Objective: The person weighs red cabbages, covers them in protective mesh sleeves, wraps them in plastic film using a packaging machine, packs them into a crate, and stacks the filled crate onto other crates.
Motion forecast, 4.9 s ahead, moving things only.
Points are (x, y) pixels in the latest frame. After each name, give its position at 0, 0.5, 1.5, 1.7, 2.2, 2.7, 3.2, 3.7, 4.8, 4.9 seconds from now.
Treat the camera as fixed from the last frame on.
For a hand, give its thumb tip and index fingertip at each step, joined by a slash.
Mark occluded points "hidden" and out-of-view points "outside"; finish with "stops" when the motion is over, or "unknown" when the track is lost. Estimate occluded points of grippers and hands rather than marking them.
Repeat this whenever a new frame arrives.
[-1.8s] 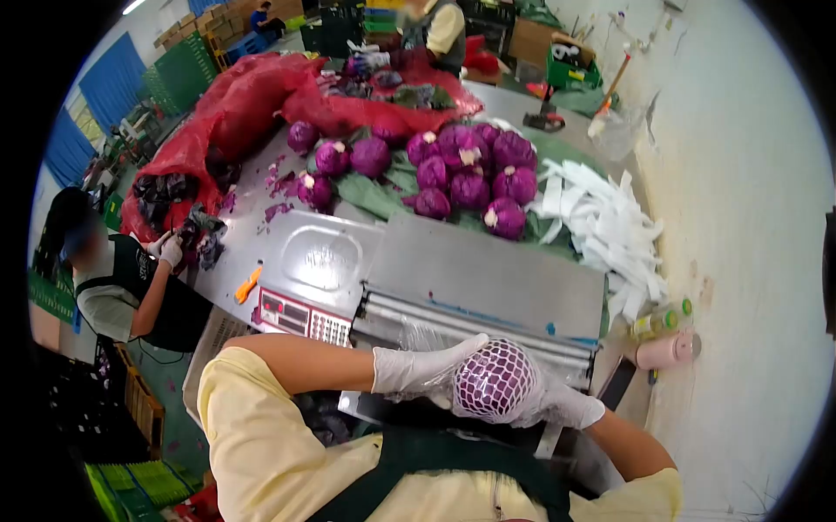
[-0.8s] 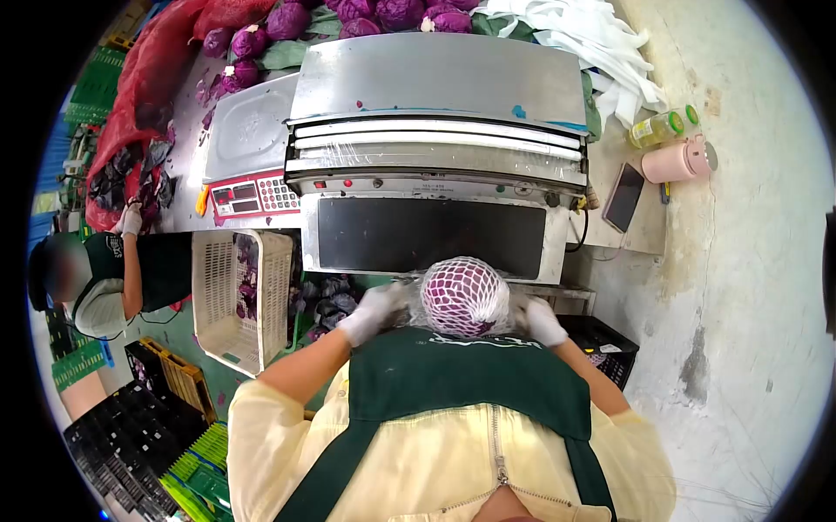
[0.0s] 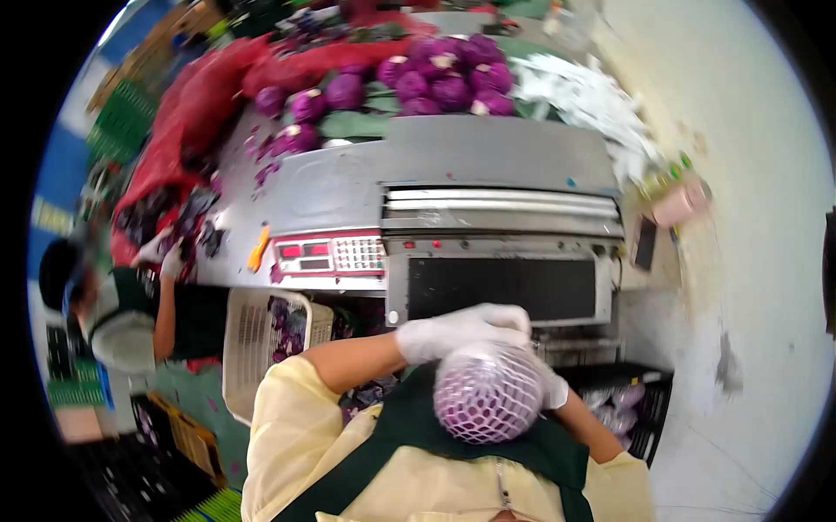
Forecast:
red cabbage in mesh and film: (487, 391) (613, 435) hidden hidden hidden hidden hidden hidden hidden hidden
red cabbage: (299, 138) (299, 138) (299, 138) (299, 138) (296, 131) (307, 124) (321, 175) (318, 182) stops
left hand: (527, 337)/(519, 347) (601, 371)/(599, 371) (559, 359)/(562, 353) (456, 265)/(458, 249) (314, 135)/(282, 119) (313, 126)/(296, 107) (333, 172)/(297, 149) (253, 241)/(245, 241) (296, 247)/(298, 242) (294, 251)/(296, 245)
right hand: (501, 352)/(490, 333) (634, 437)/(623, 416) (643, 415)/(652, 412) (625, 332)/(632, 325) (611, 302)/(607, 299) (614, 309)/(608, 308) (605, 304)/(603, 304) (640, 290)/(651, 278) (584, 109)/(581, 106) (576, 111)/(571, 105)

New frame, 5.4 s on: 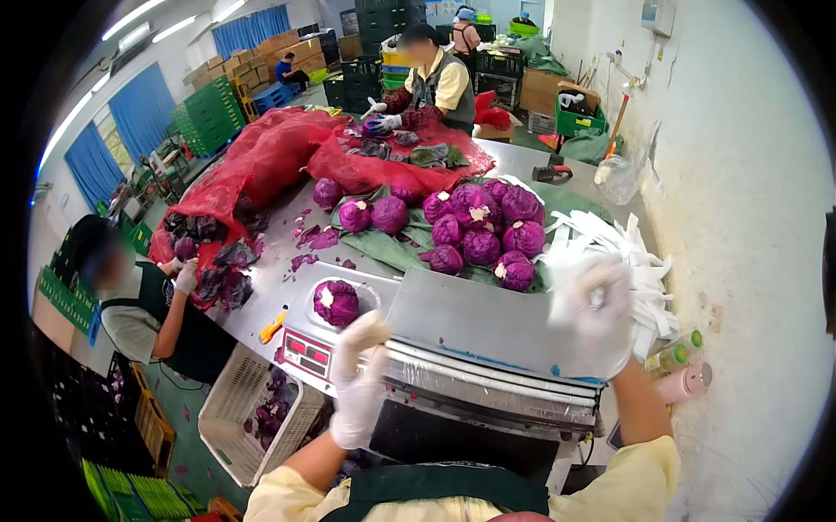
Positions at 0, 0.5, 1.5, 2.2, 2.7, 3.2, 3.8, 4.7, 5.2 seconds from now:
red cabbage: (336, 303) (336, 303) (336, 303) (308, 363) (385, 455) (510, 321) (513, 336) (485, 336) (496, 317)
white foam mesh sleeve: (575, 290) (478, 474) (324, 304) (316, 362) (383, 447) (510, 324) (512, 341) (483, 340) (497, 318)
clear plastic film: hidden hidden hidden hidden hidden hidden hidden (478, 389) (495, 334)
left hand: (385, 354)/(369, 320) (434, 408)/(437, 397) (294, 308)/(291, 303) (297, 326)/(329, 330) (354, 395)/(369, 367) (484, 287)/(499, 282) (505, 303)/(504, 303) (415, 361)/(418, 364) (487, 338)/(493, 293)
right hand: (567, 290)/(576, 275) (458, 420)/(452, 398) (345, 292)/(350, 291) (320, 330)/(314, 334) (414, 417)/(386, 414) (539, 296)/(521, 289) (532, 306)/(518, 308) (568, 397)/(568, 399) (510, 336)/(513, 296)

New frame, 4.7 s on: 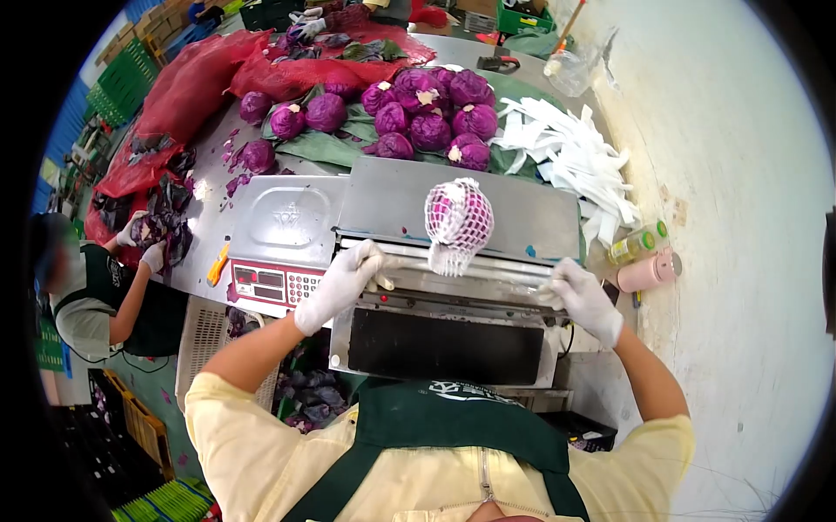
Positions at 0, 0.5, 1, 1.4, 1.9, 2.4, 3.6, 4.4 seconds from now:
red cabbage: (458, 217) (469, 194) (469, 354) (472, 362) (472, 395) (471, 427) outside hidden
white foam mesh sleeve: (457, 222) (469, 196) (469, 354) (472, 362) (472, 394) (471, 427) outside hidden
clear plastic film: (460, 277) (467, 215) (455, 329) (458, 361) (459, 396) (472, 426) outside hidden
left hand: (384, 256)/(387, 260) (460, 219)/(459, 171) (454, 316)/(481, 356) (406, 374)/(409, 375) (395, 380)/(397, 391) (475, 411)/(490, 411) (525, 466)/(517, 462) (494, 449)/(501, 437)
right hand: (555, 277)/(556, 280) (485, 215)/(481, 173) (501, 375)/(477, 353) (525, 377)/(510, 371) (528, 391)/(519, 399) (471, 389)/(472, 378) outside (573, 437)/(580, 428)

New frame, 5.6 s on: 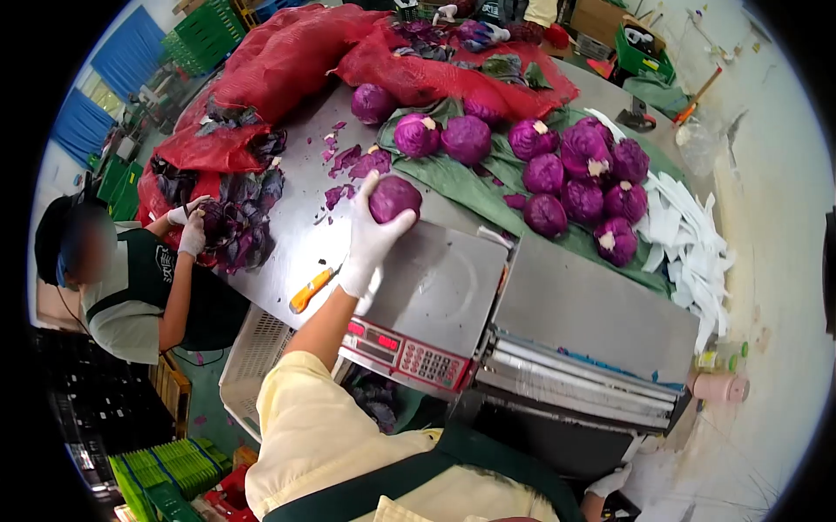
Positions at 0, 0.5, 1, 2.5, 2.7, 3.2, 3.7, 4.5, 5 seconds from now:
red cabbage: (393, 201) (416, 257) (410, 260) (391, 287) (391, 287) (391, 287) (402, 277) (473, 453) (668, 350)
white foam mesh sleeve: hidden hidden hidden (561, 471) (543, 492) (496, 444) (400, 261) (478, 456) (666, 349)
left hand: (409, 213)/(374, 176) (435, 278)/(395, 223) (416, 274)/(383, 225) (502, 428)/(503, 417) (496, 433)/(494, 426) (448, 416)/(455, 399) (370, 267)/(363, 257) (438, 419)/(465, 405) (548, 251)/(540, 228)
right hand: (630, 463)/(620, 463) (649, 455)/(651, 449) (567, 243)/(554, 238) (532, 429)/(527, 409) (504, 448)/(497, 412) (482, 384)/(475, 373) (421, 248)/(416, 247) (523, 427)/(487, 422) (691, 323)/(672, 324)

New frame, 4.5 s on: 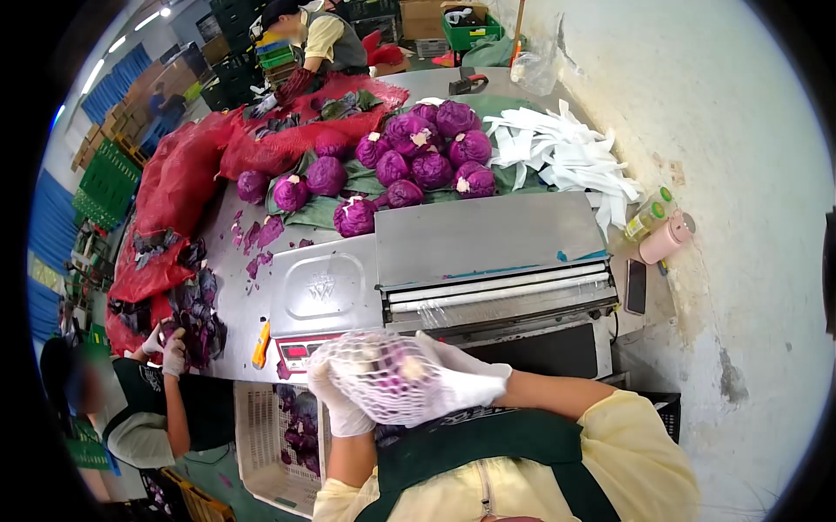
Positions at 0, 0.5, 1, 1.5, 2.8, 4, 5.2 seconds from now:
red cabbage: (389, 378) (538, 223) (532, 209) stops
red cabbage: (404, 194) (404, 194) (410, 196) (380, 179) (311, 284) (311, 284) (342, 396)
white foam mesh sleeve: (395, 380) (536, 223) (533, 209) stops
white foam mesh sleeve: hidden hidden hidden (517, 154) (468, 374) (401, 339) (353, 399)
left hand: (332, 348)/(353, 335) (380, 209)/(370, 198) (406, 214)/(418, 178) (389, 183)/(369, 168) (417, 319)/(422, 310) (370, 356)/(383, 353) (290, 357)/(334, 349)
right hand: (415, 337)/(387, 348) (539, 188)/(525, 200) (524, 173)/(519, 157) (531, 150)/(532, 149) (434, 339)/(435, 339) (375, 282)/(364, 282) (340, 356)/(341, 359)

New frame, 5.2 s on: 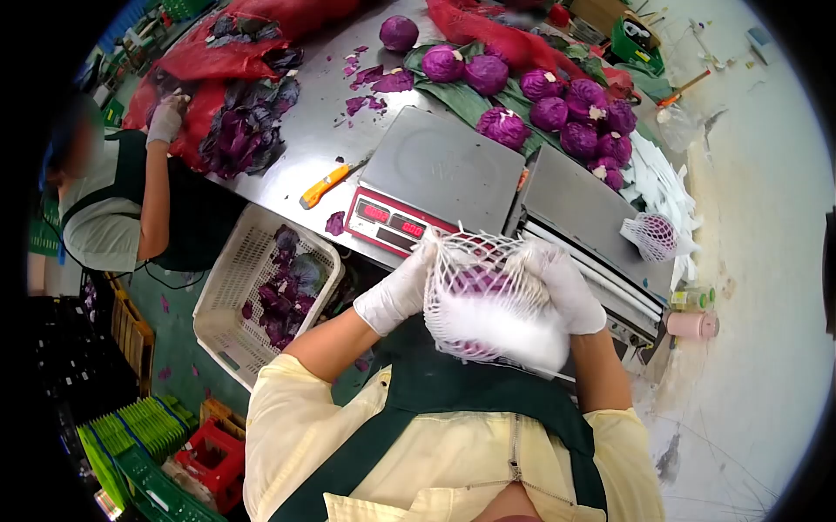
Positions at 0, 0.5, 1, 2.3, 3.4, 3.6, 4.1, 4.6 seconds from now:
red cabbage: (656, 236) (656, 236) (656, 236) (642, 229) (647, 262) (647, 262) (647, 262) (659, 242)
red cabbage: (478, 298) (569, 379) (644, 357) (638, 215) (623, 236) (623, 236) (623, 236) (630, 216)
white foam mesh sleeve: (654, 236) (654, 236) (654, 236) (639, 231) (646, 262) (646, 262) (646, 262) (659, 245)
white foam mesh sleeve: (487, 305) (567, 383) (644, 357) (637, 221) (623, 236) (623, 236) (623, 236) (630, 216)
clear plastic film: hidden hidden hidden hidden (609, 288) (609, 288) (678, 277) (642, 235)
left hand: (428, 222)/(474, 241) (560, 303)/(573, 320) (604, 322)/(599, 288) (649, 212)/(642, 188) (576, 224)/(597, 210) (551, 246)/(580, 249) (639, 230)/(649, 229) (629, 226)/(625, 193)
right hand: (521, 259)/(511, 261) (624, 393)/(597, 388) (661, 342)/(646, 331) (659, 223)/(660, 211) (679, 292)/(687, 276) (659, 323)/(655, 304) (714, 297)/(716, 296) (661, 265)/(664, 240)

